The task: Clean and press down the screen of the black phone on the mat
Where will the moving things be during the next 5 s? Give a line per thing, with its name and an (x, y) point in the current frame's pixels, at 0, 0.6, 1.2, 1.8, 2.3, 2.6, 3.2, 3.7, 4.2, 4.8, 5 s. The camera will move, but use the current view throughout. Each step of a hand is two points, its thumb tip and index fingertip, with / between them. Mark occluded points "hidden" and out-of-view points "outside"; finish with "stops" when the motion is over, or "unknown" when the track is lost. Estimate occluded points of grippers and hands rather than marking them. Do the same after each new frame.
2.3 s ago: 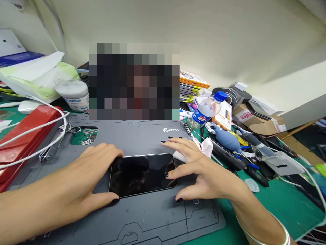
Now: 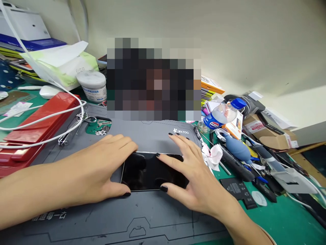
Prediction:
left hand: (123, 180)/(129, 164) (122, 181)/(130, 163) (124, 186)/(134, 160) (123, 186)/(133, 162) (123, 185)/(134, 162) (120, 185)/(134, 158) (122, 186)/(135, 158) (123, 181)/(135, 162) (118, 176)/(133, 159) (121, 177)/(134, 159) (122, 178)/(134, 160)
right hand: (160, 183)/(154, 161) (153, 189)/(148, 162) (146, 197)/(142, 167) (138, 192)/(139, 163) (136, 196)/(132, 162) (135, 192)/(130, 158) (149, 171)/(147, 141) (182, 156)/(178, 141) (180, 179)/(173, 148) (166, 185)/(165, 146) (161, 187)/(163, 147)

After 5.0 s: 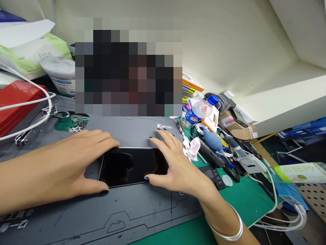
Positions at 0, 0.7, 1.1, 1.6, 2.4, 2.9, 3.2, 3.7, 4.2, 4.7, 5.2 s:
right hand: (143, 179)/(147, 141) (166, 154)/(173, 154) (166, 148)/(172, 148) (182, 135)/(184, 140) (182, 136)/(181, 145) (175, 142)/(180, 152) (173, 146)/(179, 157) (173, 147)/(178, 158) (176, 143)/(178, 156) (184, 143)/(180, 156) (184, 140)/(180, 150)

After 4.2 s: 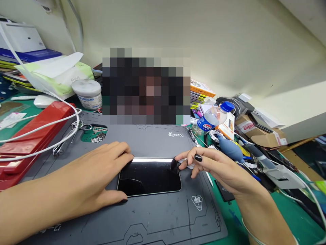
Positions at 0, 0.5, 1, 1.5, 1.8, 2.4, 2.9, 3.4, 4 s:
clear glass screen protector: (150, 176) (149, 177) (149, 178) (149, 177) (149, 177) (149, 177) (150, 176) (152, 169) (155, 157)
left hand: (122, 189)/(130, 171) (119, 184)/(129, 167) (119, 185)/(129, 168) (120, 185)/(129, 167) (119, 185)/(129, 168) (120, 185)/(128, 168) (121, 186)/(128, 168) (122, 178)/(132, 155) (126, 171)/(136, 140)
right hand: (189, 155)/(192, 167) (199, 156)/(195, 169) (199, 153)/(194, 162) (204, 142)/(197, 152) (204, 140)/(196, 151) (204, 140)/(195, 151) (210, 139)/(197, 149) (191, 154)/(196, 147) (175, 166)/(178, 152)

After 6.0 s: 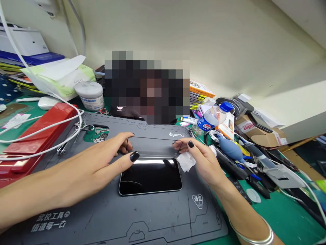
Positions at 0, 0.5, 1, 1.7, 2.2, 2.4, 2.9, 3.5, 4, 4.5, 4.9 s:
clear glass screen protector: (154, 150) (153, 148) (153, 149) (153, 150) (153, 150) (154, 149) (158, 150) (161, 162) (165, 166) (156, 172) (151, 173)
right hand: (185, 140)/(174, 145) (183, 140)/(176, 142) (182, 140)/(178, 148) (181, 142)/(177, 156) (181, 141)/(176, 153) (183, 138)/(179, 149) (187, 139)/(182, 152) (196, 152)/(171, 174) (185, 180)/(174, 158) (173, 186)/(165, 171) (172, 185)/(165, 175)

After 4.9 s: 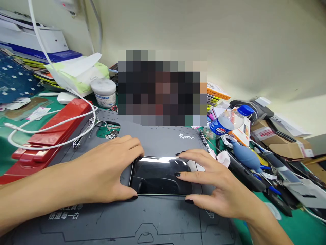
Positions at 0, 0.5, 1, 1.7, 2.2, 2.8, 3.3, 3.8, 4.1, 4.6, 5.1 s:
left hand: (128, 184)/(134, 168) (127, 184)/(132, 168) (126, 186)/(132, 168) (127, 186)/(134, 170) (124, 187)/(134, 170) (123, 188)/(133, 172) (121, 190)/(136, 172) (123, 189)/(135, 173) stops
right hand: (183, 191)/(176, 179) (181, 190)/(173, 180) (178, 188)/(172, 181) (177, 187)/(172, 181) (181, 182)/(174, 183) stops

